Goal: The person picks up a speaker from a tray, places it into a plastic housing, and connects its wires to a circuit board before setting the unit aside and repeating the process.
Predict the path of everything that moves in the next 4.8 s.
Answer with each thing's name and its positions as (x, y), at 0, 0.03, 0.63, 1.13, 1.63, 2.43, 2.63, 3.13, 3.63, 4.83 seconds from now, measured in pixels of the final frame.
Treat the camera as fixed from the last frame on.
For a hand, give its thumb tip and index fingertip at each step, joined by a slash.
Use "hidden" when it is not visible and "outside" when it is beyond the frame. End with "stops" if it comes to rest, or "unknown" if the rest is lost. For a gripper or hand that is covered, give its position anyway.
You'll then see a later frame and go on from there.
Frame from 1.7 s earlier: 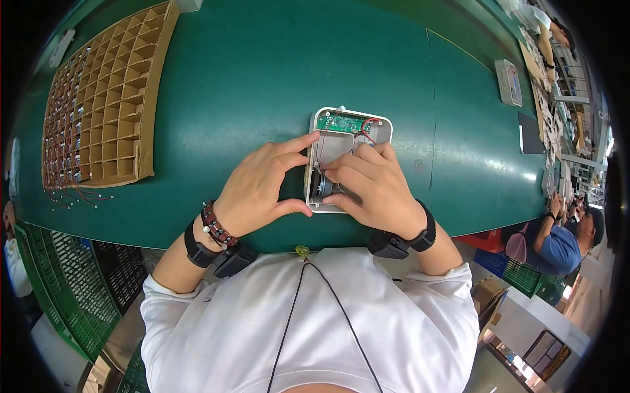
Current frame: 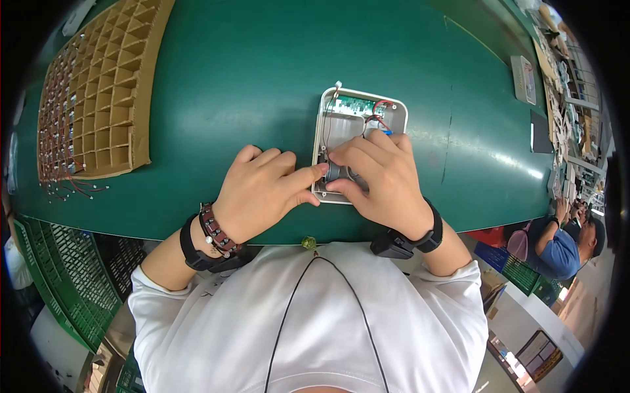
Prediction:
white plastic housing with circuit board and battery: (358, 147) (360, 148) (389, 173) (405, 172) (397, 166) (377, 150) (373, 146) (363, 144) stops
left hand: (314, 197)/(316, 177) (312, 198)/(315, 173) (357, 113)/(354, 91) (366, 107)/(353, 108) (363, 116)/(350, 118) (356, 99)/(349, 90) (358, 101)/(350, 93) (359, 104)/(351, 96) stops
right hand: (334, 186)/(341, 162) (334, 185)/(340, 161) (362, 171)/(365, 161) (375, 129)/(387, 98) (389, 113)/(396, 109) (391, 130)/(391, 130) (397, 130)/(398, 129) (396, 132)/(394, 129) (389, 136)/(387, 133) (383, 135)/(386, 126)

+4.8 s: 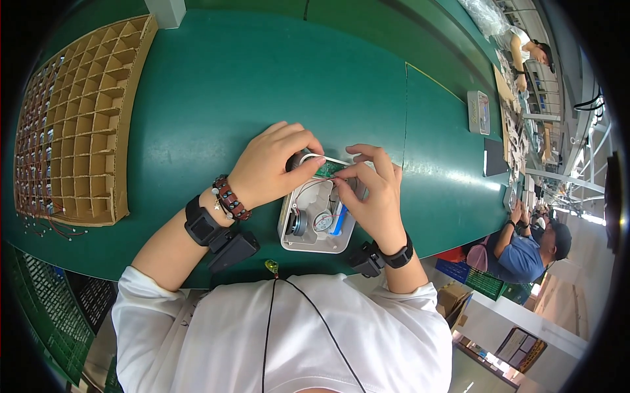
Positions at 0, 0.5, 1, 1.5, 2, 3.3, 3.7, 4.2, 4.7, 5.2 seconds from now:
white plastic housing with circuit board and battery: (320, 204) (321, 204) (321, 201) (319, 203) (319, 205) (494, 193) stops
white plastic housing with circuit board and battery: hidden hidden hidden hidden hidden hidden outside (251, 51) (165, 94) (165, 94)
left hand: (316, 161)/(311, 154) (318, 161)/(312, 154) (315, 157)/(310, 152) (314, 159)/(308, 154) (315, 158)/(307, 155) (277, 110)/(287, 128) (288, 97)/(297, 117) (294, 146)/(291, 149) (330, 168)/(316, 170) (317, 131)/(320, 128)
right hand: (339, 185)/(342, 178) (342, 185)/(345, 178) (340, 184)/(342, 180) (340, 181)/(343, 177) (340, 190)/(342, 185) (353, 63)/(362, 38) (354, 9)/outside (258, 91)/(246, 68) (139, 62)/(150, 48) outside

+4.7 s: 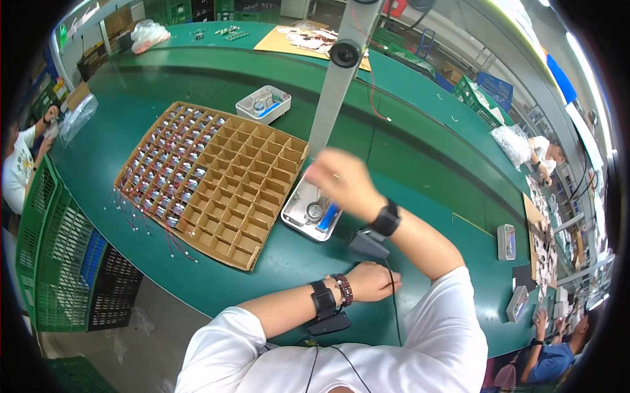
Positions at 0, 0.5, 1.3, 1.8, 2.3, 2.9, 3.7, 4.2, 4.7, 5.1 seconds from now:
white plastic housing with circuit board and battery: (263, 105) (263, 105) (297, 115) (342, 109) (380, 203) (392, 202) (392, 202) (392, 202) (392, 202) (370, 215)
round black speaker with wires: hidden hidden hidden hidden hidden hidden (201, 182) (198, 178) (286, 157) (444, 251)
left hand: (399, 285)/(389, 286) (395, 259)/(397, 258) (392, 255)/(388, 254) (395, 254)/(391, 253) (407, 278)/(400, 277) (411, 277)/(417, 265) (408, 273)/(414, 262) (412, 269)/(417, 259) (411, 272)/(410, 268) (393, 267)/(389, 262)
right hand: (311, 178)/(319, 172) (390, 124)/(382, 132) (317, 132)/(310, 122) (350, 123)/(350, 121) (406, 214)/(402, 209) (207, 181)/(198, 168) (196, 173)/(197, 168) (193, 168)/(193, 165) (253, 130)/(253, 128) (490, 220)/(452, 219)

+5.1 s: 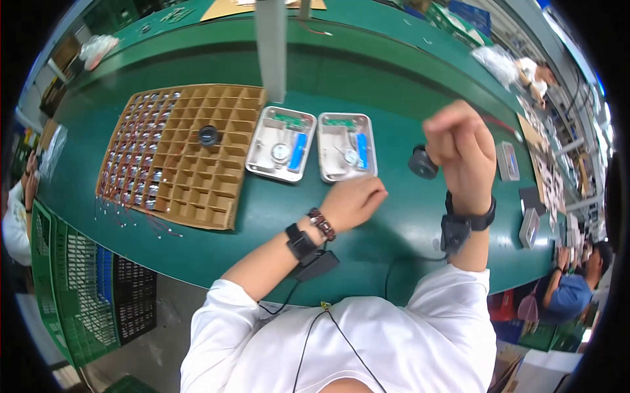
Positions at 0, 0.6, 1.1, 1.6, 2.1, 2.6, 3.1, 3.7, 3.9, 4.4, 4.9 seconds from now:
white plastic housing with circuit board and battery: (346, 147) (405, 211) (426, 222) (409, 227) (406, 228) (408, 225) (408, 225) (404, 228) stops
round black speaker with wires: (423, 162) (425, 221) (424, 250) (373, 215) (376, 219) (398, 229) (383, 269) (390, 241) stops
left hand: (382, 197)/(377, 193) (384, 246)/(393, 239) (418, 263)/(418, 237) (369, 198)/(367, 201) (376, 208)/(367, 208) (401, 237)/(386, 221) (395, 239)/(386, 232) (372, 263)/(388, 213) (371, 266)/(388, 212) (368, 267)/(388, 215) (369, 268)/(388, 218)
right hand: (472, 119)/(425, 124) (450, 212)/(428, 212) (462, 208)/(432, 216) (397, 227)/(400, 213) (412, 261)/(415, 244) (393, 251)/(404, 231) (377, 282)/(385, 256) (384, 256)/(399, 241) (381, 257)/(395, 242) (380, 258)/(393, 240) (381, 256)/(391, 238)

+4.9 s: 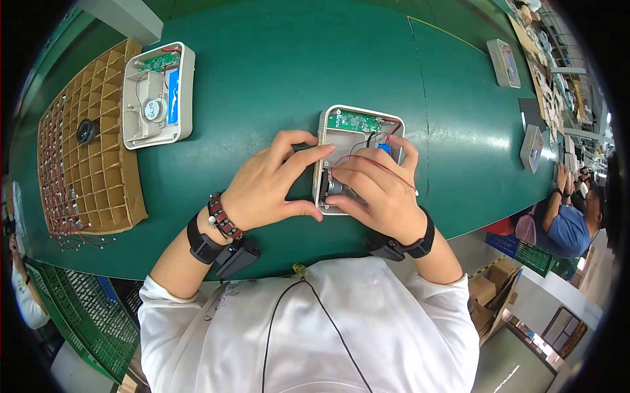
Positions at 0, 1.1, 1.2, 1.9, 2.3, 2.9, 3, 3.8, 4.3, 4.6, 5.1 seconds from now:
white plastic housing with circuit board and battery: (359, 160) (358, 161) (358, 162) (355, 157) (362, 166) (367, 173) (368, 175) (377, 177) (367, 171) (362, 162) (354, 160)
left hand: (318, 220)/(331, 149) (315, 216)/(317, 191) (315, 216)/(317, 191) (315, 217)/(316, 186) (321, 209)/(322, 182) (375, 135)/(374, 124) (371, 132)/(368, 123) (355, 137)/(350, 133) (347, 106)/(343, 99) (347, 114)/(344, 107) (343, 119)/(343, 109)
right hand: (331, 202)/(341, 177) (331, 200)/(338, 173) (331, 200)/(338, 173) (330, 196)/(337, 176) (342, 193)/(346, 175) (407, 129)/(411, 119) (407, 129)/(413, 116) (385, 124)/(385, 121) (370, 139)/(370, 138) (378, 153)/(379, 152) (377, 141)/(378, 135)

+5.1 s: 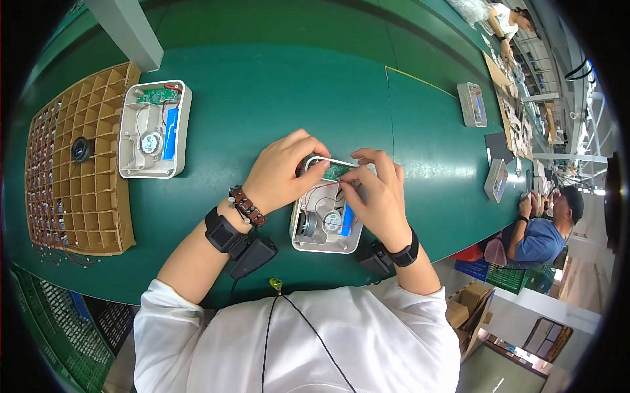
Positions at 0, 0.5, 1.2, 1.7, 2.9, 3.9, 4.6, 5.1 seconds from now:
white plastic housing with circuit board and battery: (155, 130) (155, 130) (155, 130) (155, 130) (204, 140) (287, 209) stops
white plastic housing with circuit board and battery: (329, 205) (330, 205) (328, 210) (339, 211) (509, 233) (509, 233) hidden hidden
round black speaker with wires: (82, 149) (82, 149) (82, 149) (82, 149) (82, 149) (259, 191) (302, 225) (281, 252)
left hand: (320, 165)/(320, 156) (321, 164)/(320, 157) (323, 164)/(318, 161) (308, 139)/(307, 129) (215, 179)/(208, 167) (222, 174)/(260, 168) (304, 240)/(284, 193) (288, 271)/(270, 225)
right hand: (348, 185)/(349, 180) (346, 181)/(351, 179) (347, 193)/(347, 185) (307, 241)/(303, 219) (230, 106)/(204, 88) (290, 229)/(278, 213) (307, 226)/(308, 184) (290, 262)/(290, 234)

